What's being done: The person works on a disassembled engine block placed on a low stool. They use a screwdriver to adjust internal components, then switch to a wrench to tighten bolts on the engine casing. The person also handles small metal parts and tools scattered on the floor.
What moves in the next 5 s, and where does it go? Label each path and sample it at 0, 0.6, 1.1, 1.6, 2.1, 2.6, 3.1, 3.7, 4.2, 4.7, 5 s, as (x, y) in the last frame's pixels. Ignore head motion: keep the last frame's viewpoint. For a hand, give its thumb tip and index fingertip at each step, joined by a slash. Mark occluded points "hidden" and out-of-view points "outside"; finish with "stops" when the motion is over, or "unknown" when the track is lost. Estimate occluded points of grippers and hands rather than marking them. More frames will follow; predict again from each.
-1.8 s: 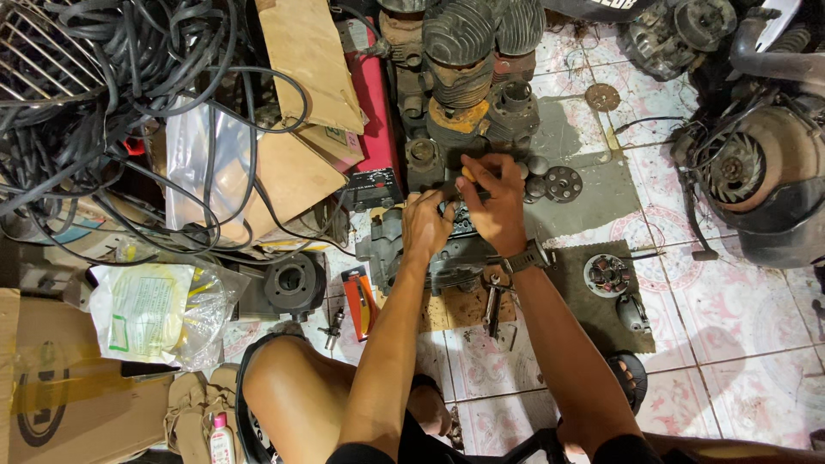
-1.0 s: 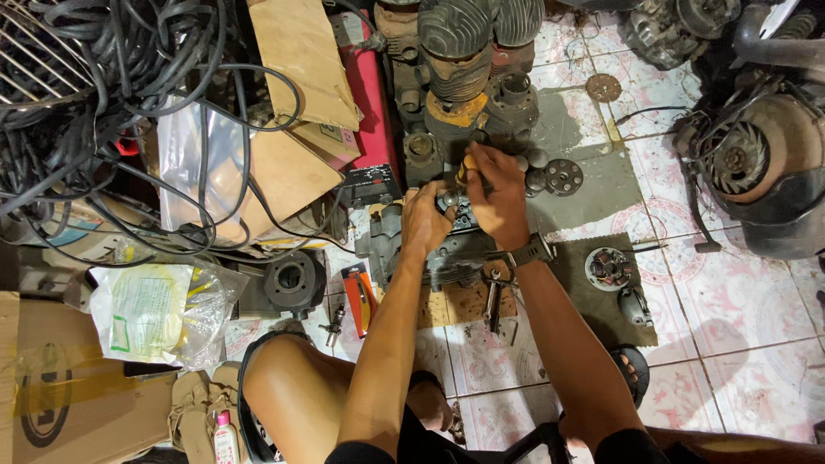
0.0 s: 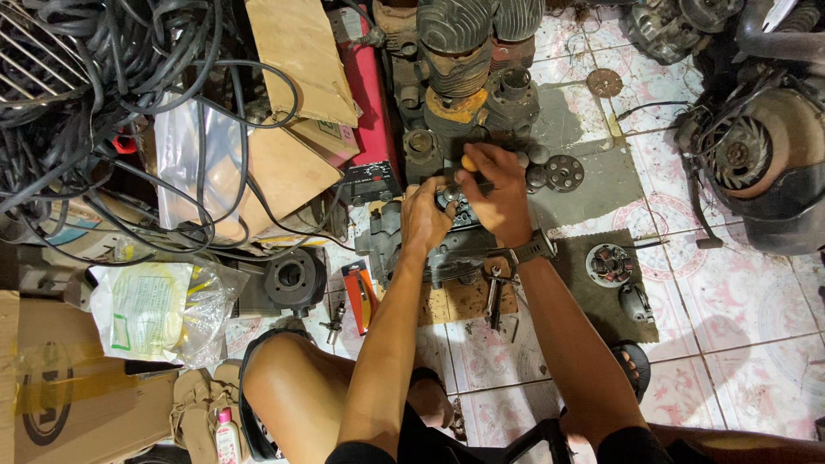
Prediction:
yellow and black screwdriver: (467, 168) (466, 167) (469, 167) (474, 164) (525, 175) (602, 221) (602, 276) (622, 279) (634, 275) (617, 284) (608, 296)
small round metal cap: (442, 200) (442, 199) (442, 200) (446, 200) (475, 215) (516, 258) (547, 275) (597, 277) (624, 275) (564, 285) (557, 284)
left hand: (453, 206)/(447, 184) (452, 206)/(447, 190) (452, 206)/(448, 192) (454, 205)/(449, 191) (482, 217)/(483, 205) (499, 260)/(503, 244) (536, 282)/(534, 257) (578, 287)/(586, 259) (603, 285)/(614, 254) (567, 294)/(569, 282) (552, 289)/(556, 283)
right hand: (462, 168)/(465, 139) (468, 172)/(469, 140) (467, 169)/(467, 142) (467, 177)/(482, 137) (518, 192)/(548, 152) (588, 241)/(620, 204) (578, 277)/(582, 259) (591, 278)/(605, 264) (614, 267)/(629, 265) (601, 277)/(617, 287) (592, 287)/(604, 297)

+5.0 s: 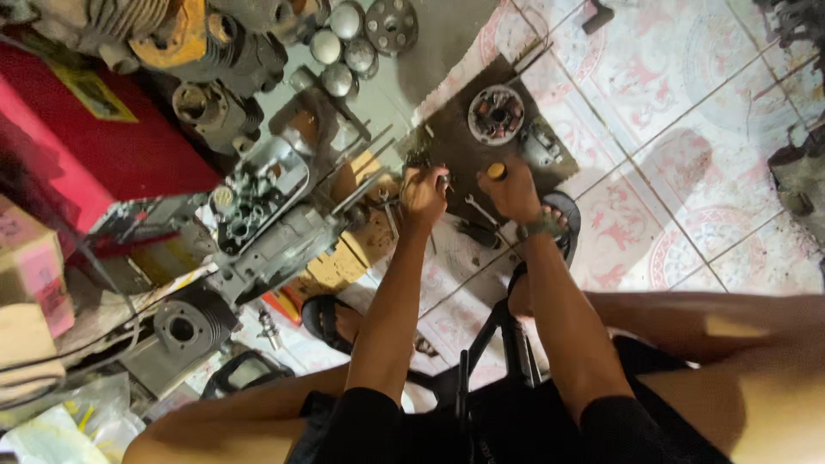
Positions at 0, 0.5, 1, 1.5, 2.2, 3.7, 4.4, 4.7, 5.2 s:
yellow and black screwdriver: (494, 173) (478, 168) (468, 170) (464, 169) (482, 171) (484, 142) (244, 239) (260, 205) (263, 197)
left hand: (445, 183)/(445, 175) (443, 181)/(445, 157) (442, 181)/(441, 158) (445, 175)/(447, 156) (451, 177)/(448, 159) (425, 182)/(427, 178) (249, 281)/(237, 274) (186, 249)/(179, 236) (210, 232)/(202, 215)
right hand: (473, 172)/(490, 176) (466, 166)/(472, 166) (458, 171)/(462, 165) (453, 172)/(456, 162) (474, 171)/(477, 159) (478, 139)/(478, 125) (222, 256)/(233, 214) (230, 214)/(249, 178) (238, 205)/(246, 170)

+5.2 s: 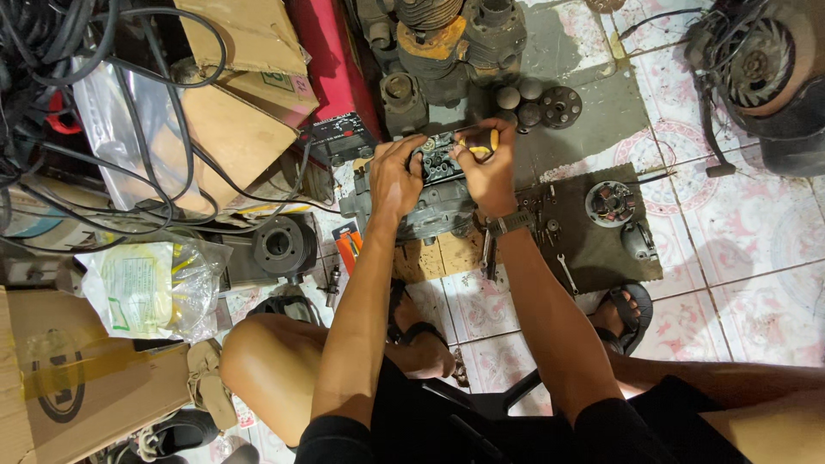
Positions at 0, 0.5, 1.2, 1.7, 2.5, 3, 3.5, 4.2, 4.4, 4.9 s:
yellow and black screwdriver: (478, 148) (475, 146) (474, 150) (467, 153) (464, 155) (540, 163) (624, 211) (576, 255) (567, 258) (569, 255)
small round brass-coloured filter: (427, 144) (427, 144) (427, 144) (427, 144) (430, 141) (480, 148) (591, 201) (569, 255) (562, 253) (548, 246)
left hand: (418, 156)/(427, 140) (430, 159)/(433, 154) (402, 155)/(411, 128) (416, 157)/(421, 132) (421, 149)/(423, 145) (469, 148)/(472, 132) (580, 208)/(580, 195) (516, 233)/(523, 225) (516, 237)/(522, 229) (511, 239)/(516, 235)
right hand: (457, 145)/(482, 124) (460, 143)/(483, 126) (457, 146)/(482, 125) (454, 157)/(464, 144) (449, 161)/(461, 150) (537, 147)/(542, 138) (599, 206)/(597, 201) (576, 244)/(573, 248) (566, 248)/(563, 252) (572, 249)/(569, 245)

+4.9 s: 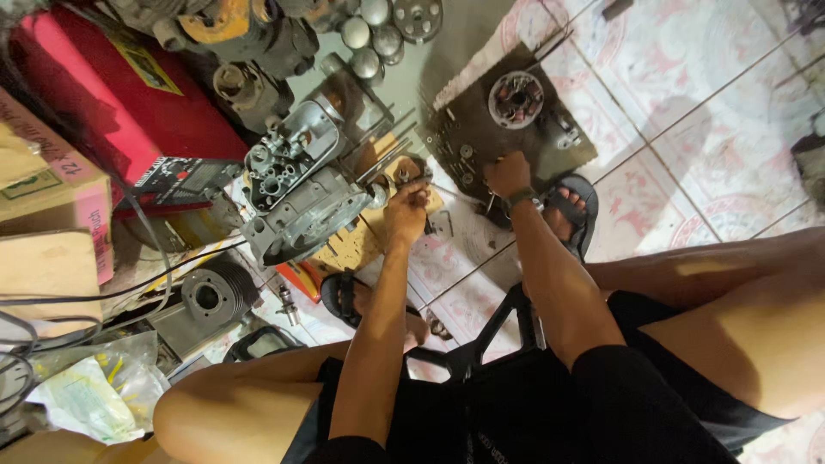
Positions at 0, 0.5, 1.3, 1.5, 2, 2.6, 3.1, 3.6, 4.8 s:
yellow and black screwdriver: (496, 173) (415, 144) (398, 190) (421, 175) (457, 226) (457, 222) (465, 211) (465, 211) hidden
left hand: (422, 192)/(426, 185) (389, 190)/(408, 187) (371, 228)/(369, 218) (368, 223)/(369, 210) (379, 236)/(384, 229) (382, 237)/(386, 232) (377, 238)/(383, 234) (379, 242)/(384, 241) (359, 230)/(370, 229)
right hand: (495, 167)/(491, 164) (401, 142)/(402, 132) (371, 208)/(375, 182) (400, 184)/(406, 169) (453, 224)/(458, 228) (447, 227)/(457, 219) (412, 211)/(420, 197) (410, 216)/(418, 202) (432, 197)/(427, 196)

